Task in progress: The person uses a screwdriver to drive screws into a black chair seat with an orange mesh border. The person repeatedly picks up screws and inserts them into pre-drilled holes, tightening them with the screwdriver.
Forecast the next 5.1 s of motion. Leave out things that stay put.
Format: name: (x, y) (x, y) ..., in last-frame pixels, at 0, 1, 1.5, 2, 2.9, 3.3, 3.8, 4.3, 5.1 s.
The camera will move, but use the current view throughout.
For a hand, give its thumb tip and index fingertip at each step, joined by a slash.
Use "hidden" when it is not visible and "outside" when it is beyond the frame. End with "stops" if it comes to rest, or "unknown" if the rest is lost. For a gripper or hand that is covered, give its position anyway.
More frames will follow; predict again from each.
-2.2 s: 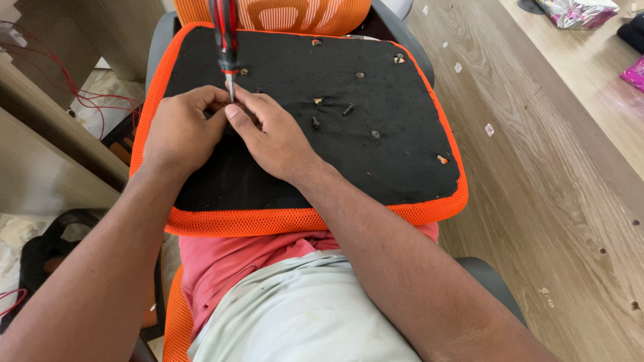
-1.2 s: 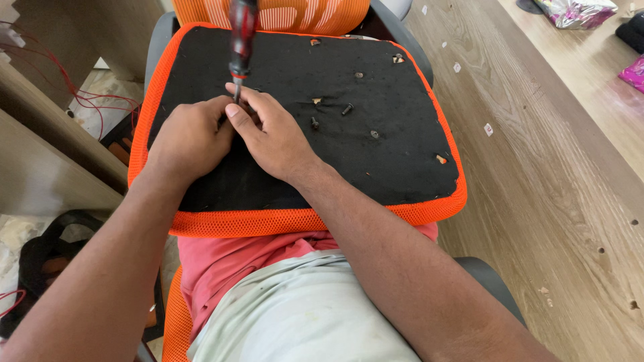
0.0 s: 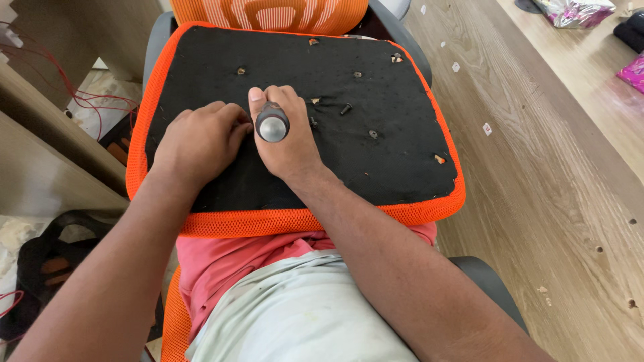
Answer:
red and black screwdriver: (272, 125) (357, 90) (372, 87) (375, 87) (379, 79) (369, 88) (358, 87) (340, 83) (348, 78)
black screw: hidden (275, 169) hidden hidden hidden (335, 182) (338, 180) hidden hidden
left hand: (246, 126)/(238, 122) (266, 147)/(259, 124) (328, 179)/(323, 167) (350, 198)/(351, 186) (340, 194)/(342, 184) (340, 195)/(341, 183) (337, 191)/(338, 184) (334, 188)/(338, 180) (341, 190)/(330, 175)
right hand: (252, 93)/(264, 116) (307, 81)/(288, 104) (328, 85)/(313, 100) (335, 88)/(321, 101) (354, 93)/(352, 128) (341, 115)/(346, 149) (331, 122)/(340, 153) (321, 131)/(330, 153) (324, 138)/(327, 152)

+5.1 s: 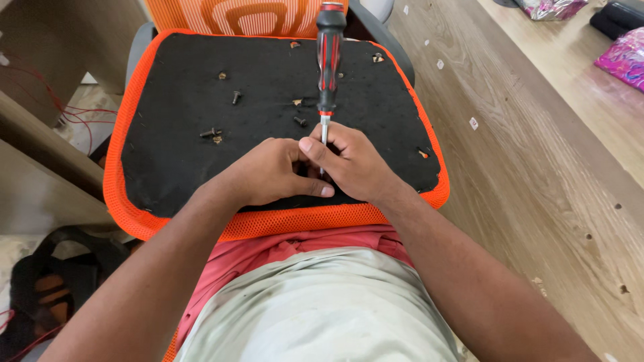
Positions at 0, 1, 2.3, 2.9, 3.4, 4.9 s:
red and black screwdriver: (327, 82) (336, 88) (353, 101) (332, 92) (308, 94) (299, 98)
left hand: (327, 194)/(316, 179) (323, 185)/(307, 177) (312, 191)/(298, 187) (308, 184)/(300, 185) (310, 183)/(306, 179) (312, 184)/(311, 183)
right hand: (306, 142)/(311, 157) (307, 144)/(314, 151) (315, 132)/(318, 143) (303, 124)/(306, 139) (299, 138)/(279, 137) (304, 141)/(287, 149)

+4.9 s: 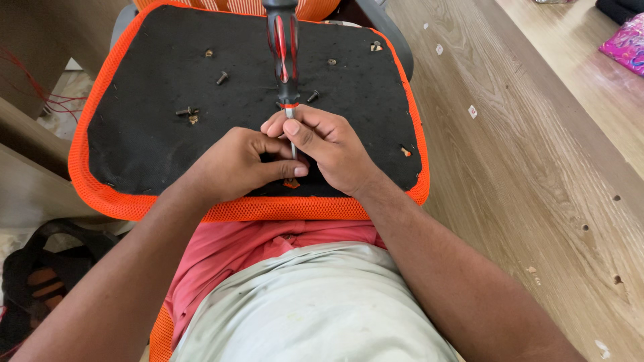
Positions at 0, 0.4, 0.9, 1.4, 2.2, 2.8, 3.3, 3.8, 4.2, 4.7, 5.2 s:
red and black screwdriver: (287, 78) (279, 87) (285, 87) (299, 85) (292, 94) (323, 86) (305, 90) (314, 86) (306, 88) (315, 90) (317, 85)
black screw: (294, 179) (295, 184) (296, 190) (297, 193) (296, 191) (296, 189) hidden hidden hidden hidden (295, 192)
left hand: (301, 171)/(301, 170) (304, 189)/(304, 191) (311, 179)/(315, 176) (304, 181)/(307, 183) (303, 191)/(301, 186) (301, 177)/(307, 175) (302, 183)/(311, 173) (298, 178)/(305, 171) (301, 182)/(308, 172) (303, 184)/(307, 178) (301, 177)/(308, 173)
right hand: (291, 125)/(275, 133) (290, 143)/(273, 153) (296, 139)/(281, 150) (296, 145)/(285, 153) (298, 145)/(279, 150) (298, 142)/(270, 147) (287, 150)/(256, 137) (288, 155)/(263, 145) (286, 152)/(257, 140) (285, 149)/(256, 135) (284, 147)/(256, 139)

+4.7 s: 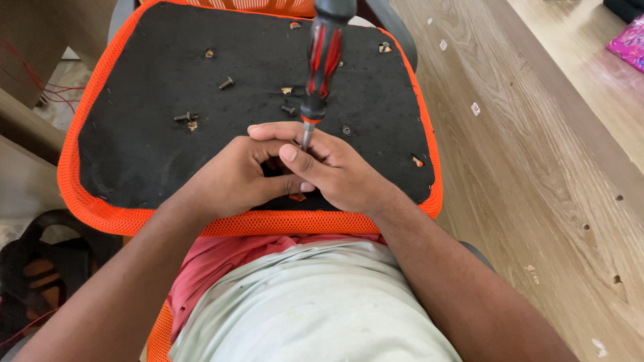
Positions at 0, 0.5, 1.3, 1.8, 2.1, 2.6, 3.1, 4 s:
red and black screwdriver: (318, 85) (320, 81) (318, 79) (320, 78) (281, 76) (307, 79) (330, 80) (321, 75)

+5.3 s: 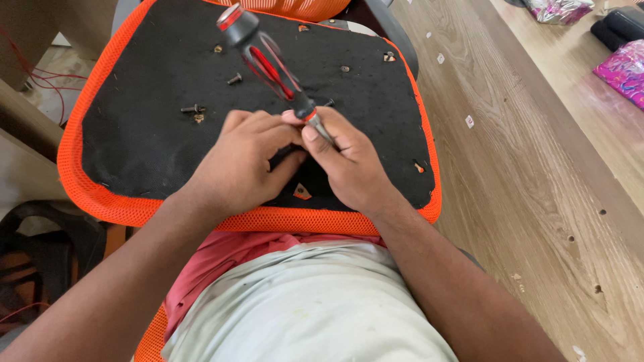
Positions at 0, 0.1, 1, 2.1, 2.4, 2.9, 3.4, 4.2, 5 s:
red and black screwdriver: (286, 84) (297, 77) (292, 83) (284, 86) (284, 85) (309, 72) (200, 31) (173, 39) (154, 44)
left hand: (297, 162)/(305, 143) (286, 155)/(296, 144) (182, 113)/(186, 104) (188, 127)/(172, 112) (186, 125)/(180, 108) (192, 119)/(189, 108) (198, 121)/(182, 98) (194, 123)/(172, 93) (200, 125)/(169, 112)
right hand: (306, 131)/(287, 117) (315, 122)/(295, 112) (311, 124)/(298, 128) (305, 127)/(294, 132) (306, 128)/(293, 132) (324, 107)/(304, 118) (191, 64)/(184, 62) (176, 80)/(174, 75) (176, 87)/(185, 85)

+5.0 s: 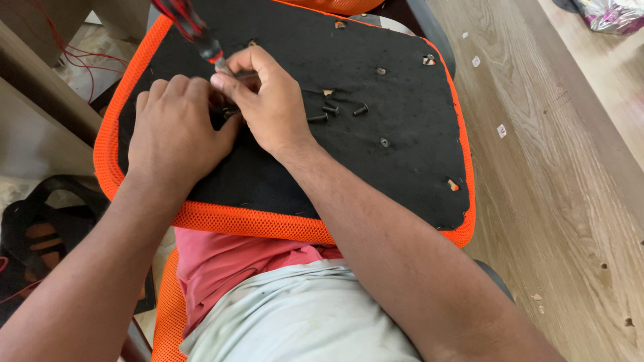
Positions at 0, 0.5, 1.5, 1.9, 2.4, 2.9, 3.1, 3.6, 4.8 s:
red and black screwdriver: (201, 38) (253, 34) (282, 38) (279, 36) (282, 37) (267, 39) (250, 36) (231, 33) (219, 44)
left hand: (237, 120)/(208, 106) (238, 122)/(238, 109) (234, 115)/(231, 98) (234, 117)/(224, 109) (231, 119)/(226, 105) (231, 115)/(223, 105) (229, 112)/(219, 91) (228, 113)/(218, 88) (231, 114)/(209, 108)
right hand: (218, 81)/(226, 80) (250, 68)/(252, 68) (250, 63)/(237, 64) (249, 65)/(238, 65) (252, 68)/(242, 68) (244, 76)/(236, 76) (233, 72)/(227, 73) (225, 76)/(223, 72) (209, 85)/(211, 73)

